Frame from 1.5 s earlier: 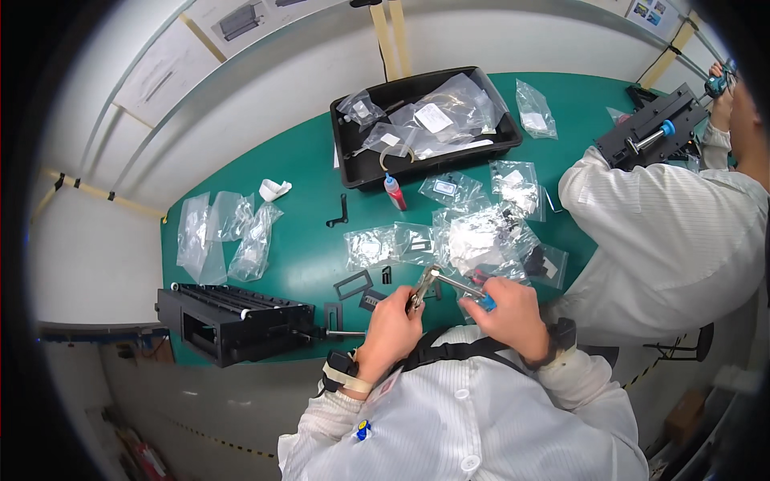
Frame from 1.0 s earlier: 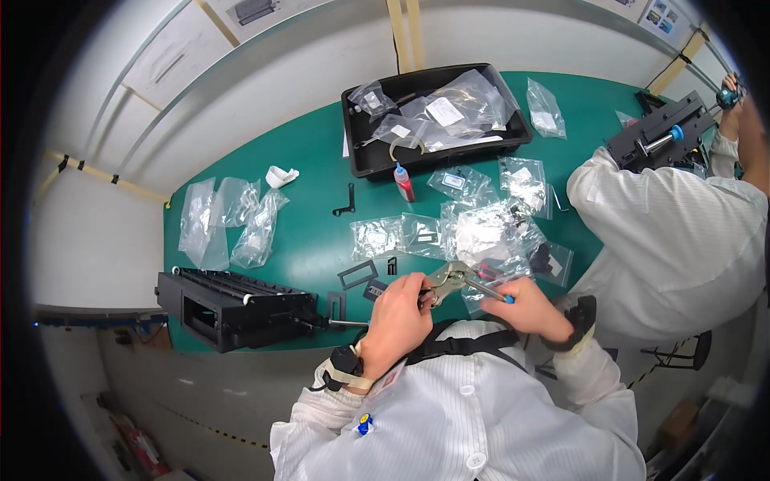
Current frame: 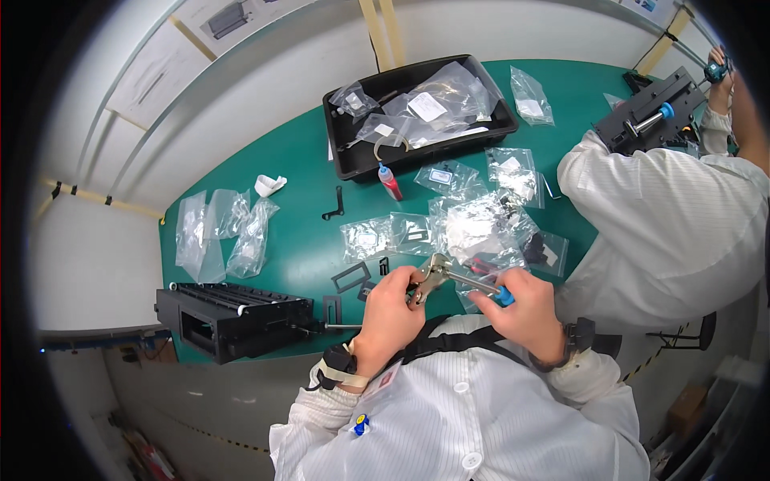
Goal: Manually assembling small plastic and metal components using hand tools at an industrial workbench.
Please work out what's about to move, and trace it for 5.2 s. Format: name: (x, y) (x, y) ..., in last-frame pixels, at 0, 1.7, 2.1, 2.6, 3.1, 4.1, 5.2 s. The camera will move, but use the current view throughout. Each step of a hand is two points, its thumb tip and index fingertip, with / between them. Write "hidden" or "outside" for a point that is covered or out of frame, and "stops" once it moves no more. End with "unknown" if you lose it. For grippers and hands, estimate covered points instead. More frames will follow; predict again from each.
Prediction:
metal locking pliers: (427, 281) (422, 283) (343, 293) (345, 301) (362, 294) (399, 271) (390, 271)
metal shaft with blue knob: (474, 283) (467, 284) (379, 275) (380, 281) (398, 273) (428, 258) (427, 260)
white wiping cloth: (467, 226) (467, 226) (467, 226) (467, 226) (461, 231) (451, 265) (459, 264)
bunch of clear parts bags: (481, 231) (481, 231) (479, 229) (513, 198) (514, 189) stops
left hand: (416, 296)/(418, 278) (425, 294)/(417, 287) (369, 305)/(368, 308) (373, 310)/(372, 312) (383, 306)/(382, 309) (408, 288)/(402, 287) (405, 287)/(402, 287)
right hand: (477, 295)/(500, 292) (474, 312)/(487, 316) (488, 241)/(508, 213) (530, 206)/(537, 201) (464, 248)/(466, 238) (456, 272)/(468, 269) (462, 293)/(465, 244)

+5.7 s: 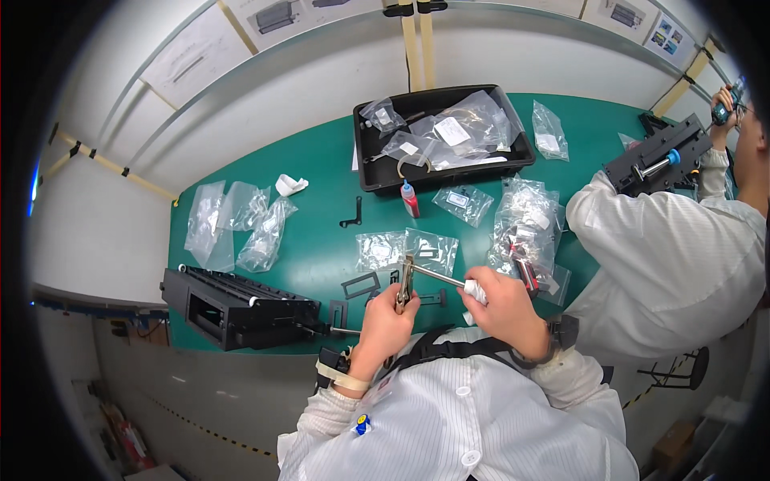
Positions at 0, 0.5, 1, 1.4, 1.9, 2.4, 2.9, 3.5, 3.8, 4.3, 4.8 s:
metal locking pliers: (405, 284) (396, 276) (395, 276) (398, 276) (402, 278) (406, 279) (407, 279) (405, 276) (405, 275) (412, 277) (421, 279)
metal shaft with blue knob: (444, 278) (433, 268) (437, 270) (440, 269) (442, 271) (445, 272) (446, 271) (444, 267) (445, 266) (454, 272) (466, 274)
white wiping cloth: (475, 292) (473, 280) (499, 263) (504, 278) (476, 285) (484, 291) (470, 289) (470, 286) (475, 285) (481, 283) (495, 288)
right hand: (459, 298)/(473, 283) (470, 295)/(480, 266) (514, 273)/(509, 255) (519, 273)/(513, 256) (494, 281)/(484, 264) (491, 293)/(485, 280) (470, 294)/(478, 271) (460, 293)/(472, 265) (461, 285)/(476, 270) (471, 275)/(480, 277) (473, 301)/(487, 300)

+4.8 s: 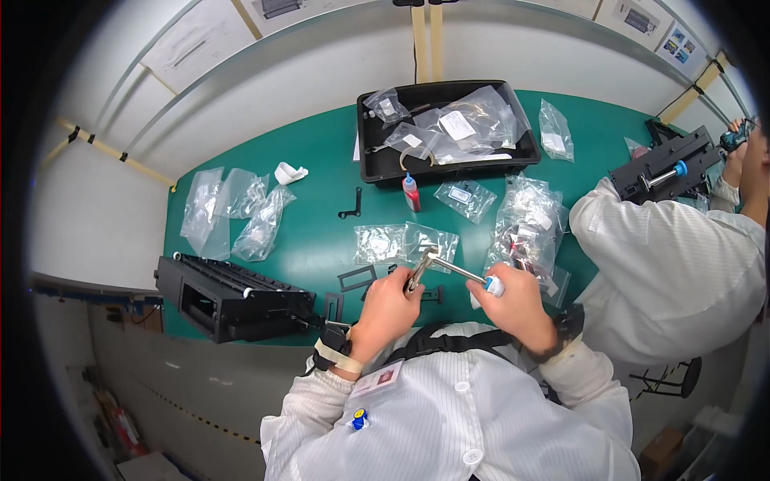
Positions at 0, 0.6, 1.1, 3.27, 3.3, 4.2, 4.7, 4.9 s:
metal locking pliers: (419, 274) (425, 278) (436, 280) (446, 291) (446, 291) (446, 293) (448, 285) (447, 282)
metal shaft with blue knob: (464, 272) (469, 278) (481, 282) (490, 308) (490, 308) (490, 309) (486, 300) (486, 294)
white wiping cloth: (493, 287) (496, 297) (508, 299) (515, 327) (515, 329) (506, 350) (512, 319) (516, 311)
left hand: (420, 287)/(411, 282) (424, 291)/(416, 286) (437, 292)/(429, 288) (425, 299)/(431, 280) (426, 299)/(432, 280) (436, 298)/(436, 280) (440, 292)/(438, 279) (441, 289)/(437, 278)
right hand: (471, 299)/(485, 299) (477, 293)/(490, 293) (492, 289)/(506, 290) (492, 315)/(505, 318) (496, 314)/(508, 317) (488, 336)/(496, 340) (494, 324)/(503, 325) (492, 319)/(505, 321)

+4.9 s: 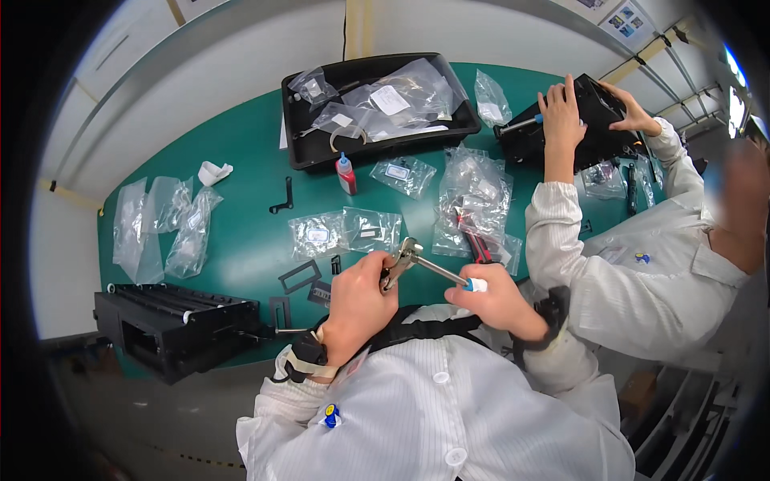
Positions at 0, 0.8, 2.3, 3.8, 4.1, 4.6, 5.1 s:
metal locking pliers: (399, 265) (394, 259) (395, 260) (411, 259) (409, 252) (408, 253) (422, 261)
metal shaft with blue knob: (444, 272) (442, 266) (437, 263) (455, 266) (453, 258) (453, 258) (466, 272)
left hand: (394, 273)/(388, 263) (389, 269)/(382, 262) (390, 275)/(385, 266) (405, 269)/(399, 262) (402, 268)/(396, 260) (400, 268)/(394, 258) (409, 276)/(404, 261)
right hand: (454, 297)/(468, 297) (461, 270)/(475, 273) (451, 280)/(464, 275) (467, 290)/(477, 292) (464, 264)/(478, 266) (461, 270)/(475, 272) (464, 301)/(475, 307)

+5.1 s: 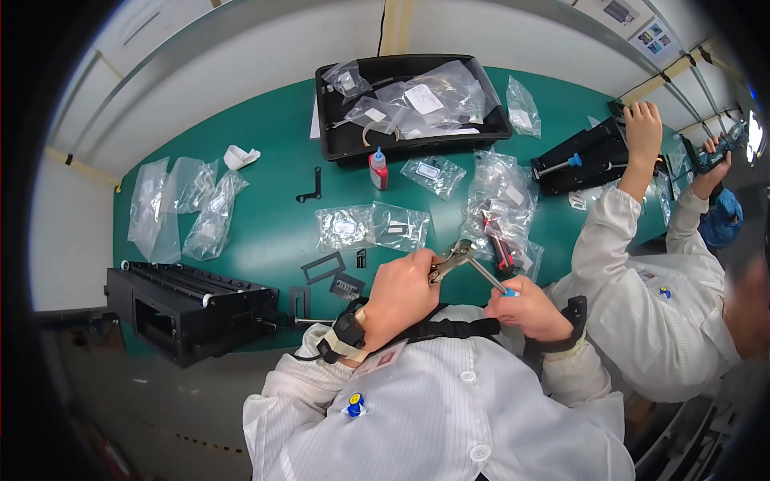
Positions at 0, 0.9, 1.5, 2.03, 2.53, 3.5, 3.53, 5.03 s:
metal locking pliers: (448, 262) (447, 270) (438, 267) (438, 265) (445, 263) (432, 259) (433, 256) (440, 254)
metal shaft with blue knob: (490, 277) (492, 287) (481, 281) (482, 283) (488, 275) (477, 269) (479, 267) (483, 260)
right hand: (486, 304)/(496, 311) (488, 310)/(502, 312) (484, 310)/(496, 311) (487, 304)/(498, 306) (495, 276)/(506, 283) (484, 278)/(502, 283) (484, 276)/(503, 281) (490, 265)/(503, 272)

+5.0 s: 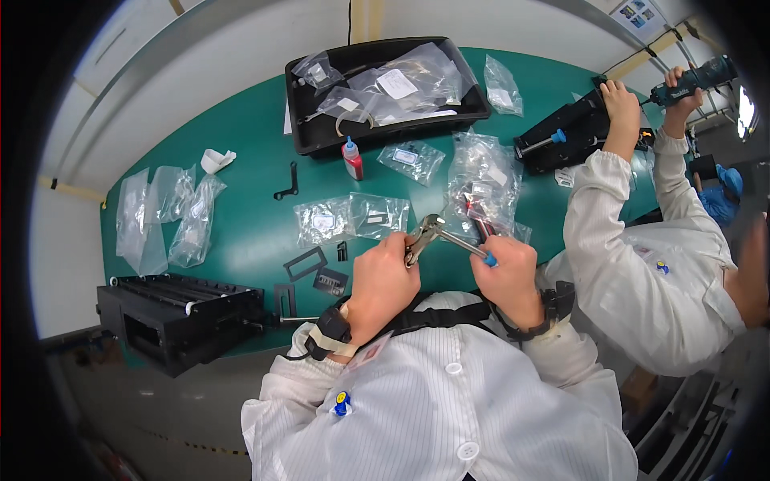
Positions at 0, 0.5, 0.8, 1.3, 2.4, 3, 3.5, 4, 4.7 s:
metal locking pliers: (421, 242) (431, 247) (434, 255) (428, 249) (421, 244) (422, 242) (431, 249) (429, 238) (424, 241)
metal shaft with blue knob: (466, 245) (476, 252) (476, 267) (474, 256) (465, 250) (469, 253) (470, 263) (474, 245) (466, 253)
right hand: (474, 250)/(488, 256) (474, 252)/(491, 253) (475, 291)/(486, 290) (474, 273)/(488, 276) (476, 251)/(488, 254) (465, 276)/(479, 274) (469, 286)/(480, 290) (483, 249)/(491, 254) (476, 268)/(491, 271)

